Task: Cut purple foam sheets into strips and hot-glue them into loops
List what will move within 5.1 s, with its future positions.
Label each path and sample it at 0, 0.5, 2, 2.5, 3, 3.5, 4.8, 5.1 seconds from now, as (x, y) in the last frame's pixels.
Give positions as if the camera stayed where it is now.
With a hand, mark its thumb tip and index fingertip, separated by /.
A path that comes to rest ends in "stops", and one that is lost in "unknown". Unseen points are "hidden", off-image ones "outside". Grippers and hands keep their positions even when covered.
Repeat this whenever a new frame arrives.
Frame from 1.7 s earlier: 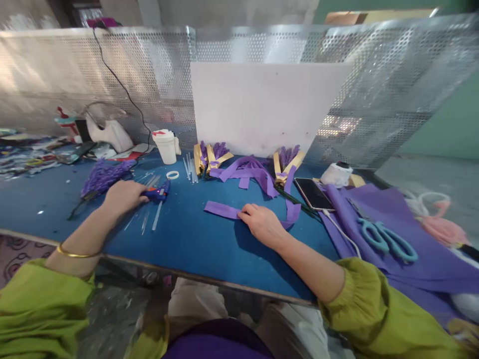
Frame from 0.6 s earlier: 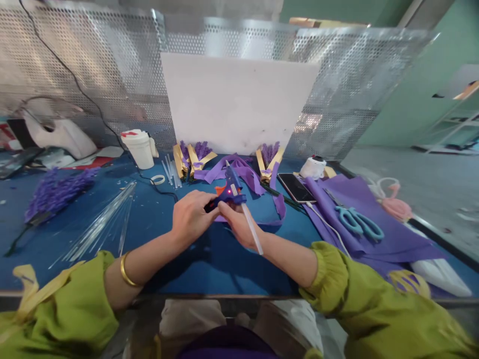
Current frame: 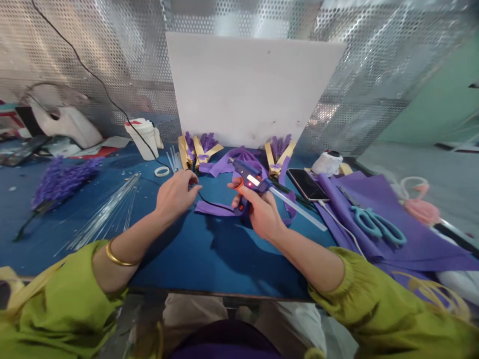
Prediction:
blue hot glue gun: (251, 181) (252, 177) (222, 204) (223, 203) (224, 203) (222, 204) (233, 184) (241, 179)
long purple foam strip: (228, 211) (239, 213) (262, 220) (262, 220) (262, 220) (262, 219) (237, 214) (239, 215)
left hand: (199, 187)/(198, 185) (208, 206)/(200, 205) (200, 201)/(198, 199) stops
right hand: (241, 185)/(236, 181) (243, 184)/(240, 190) (218, 213)/(226, 210) (218, 212)/(227, 211) (219, 213)/(228, 210) (218, 214)/(224, 208) (231, 195)/(230, 195) (239, 185)/(241, 186)

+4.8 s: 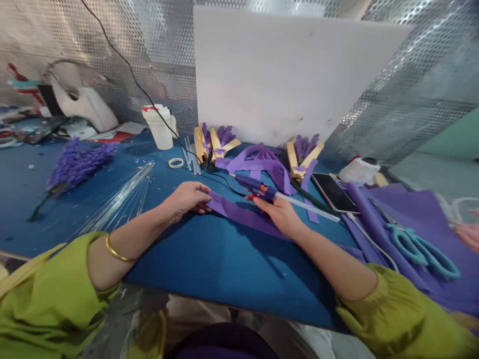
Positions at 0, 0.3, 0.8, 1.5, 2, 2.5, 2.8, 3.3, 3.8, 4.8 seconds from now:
blue hot glue gun: (256, 186) (264, 181) (265, 186) (252, 185) (254, 184) (254, 184) (257, 187) (244, 189) (208, 194) (187, 190)
long purple foam strip: (262, 222) (266, 225) (272, 227) (279, 230) (350, 258) (302, 260) (293, 258) (303, 267) (296, 275) (353, 221)
left hand: (213, 201)/(211, 194) (217, 203)/(213, 196) (219, 204)/(213, 197) (222, 204)/(214, 201) (222, 196)/(216, 194) (227, 192)/(222, 195) (266, 192)/(244, 201) (234, 193)/(225, 195) (197, 198)/(191, 198) (237, 219)/(235, 201)
right hand: (252, 198)/(249, 197) (261, 187)/(262, 188) (262, 195)/(265, 193) (251, 202)/(249, 190) (240, 217)/(242, 199) (246, 227)/(239, 230) (250, 228)/(242, 231) (249, 232)/(243, 232) (246, 236)/(240, 239) (330, 197)/(338, 202)

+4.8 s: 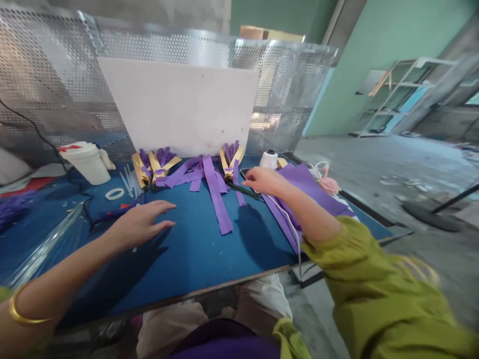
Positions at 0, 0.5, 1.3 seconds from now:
light blue scissors: (296, 195) (294, 194) (356, 206)
left hand: (175, 222)/(177, 209) (248, 228)/(248, 219) (304, 217)/(300, 212)
right hand: (243, 183)/(249, 185) (297, 203)/(302, 202) (358, 213)/(362, 216)

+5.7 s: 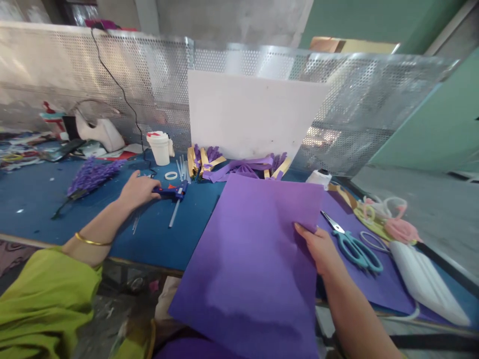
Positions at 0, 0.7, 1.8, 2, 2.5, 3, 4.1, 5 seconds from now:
blue hot glue gun: (171, 193) (156, 193) stops
large purple foam sheet: (254, 259) (266, 236) (246, 232) (244, 231) (237, 226) (236, 237) (238, 228) (239, 227)
left hand: (160, 196)/(159, 190) (211, 229)/(202, 209) (225, 275)/(232, 260) (215, 268)/(225, 258) (196, 247)/(217, 239) (189, 265)/(196, 261) (199, 241)/(197, 237) (259, 309)/(273, 268)
right hand: (291, 223)/(290, 225) (307, 220)/(311, 223) (281, 271)/(279, 274) (291, 280)/(291, 272) (284, 267)/(267, 252) (295, 278)/(286, 279) (290, 263)/(292, 258) (307, 267)/(318, 257)

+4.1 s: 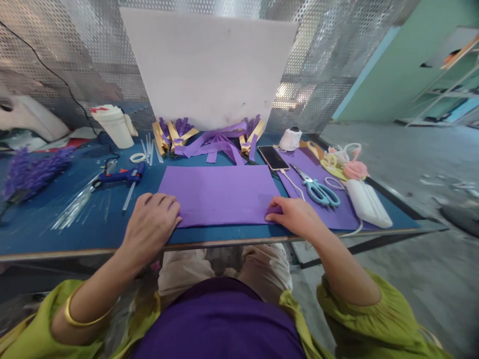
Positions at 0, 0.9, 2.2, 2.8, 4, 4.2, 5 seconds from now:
left hand: (181, 214)/(179, 211) (244, 256)/(254, 222) (212, 252)/(213, 219) (202, 218)/(196, 213) (215, 260)/(213, 221) (198, 256)/(195, 217) (213, 257)/(208, 220)
right hand: (269, 215)/(271, 211) (283, 214)/(292, 205) (223, 261)/(237, 218) (213, 262)/(222, 219) (214, 258)/(220, 220) (215, 258)/(220, 220) (215, 253)/(220, 220)

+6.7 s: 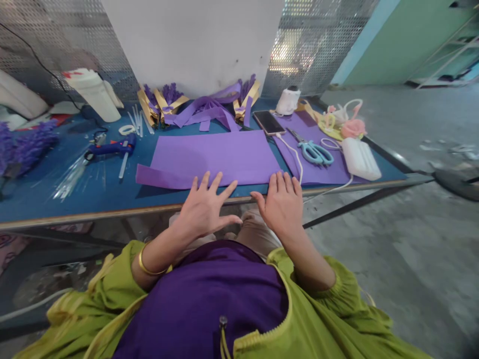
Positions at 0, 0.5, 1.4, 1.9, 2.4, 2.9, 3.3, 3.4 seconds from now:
left hand: (242, 220)/(235, 182) (242, 221)/(237, 181) (224, 221)/(216, 182) (214, 218)/(206, 184) (206, 214)/(190, 177) (194, 210)/(185, 178) (216, 219)/(205, 180) (222, 218)/(212, 181)
right hand: (254, 191)/(273, 175) (238, 200)/(246, 177) (234, 199)/(249, 176) (233, 202)/(245, 178) (229, 201)/(242, 177) (239, 199)/(247, 175) (219, 212)/(228, 179) (213, 216)/(219, 183)

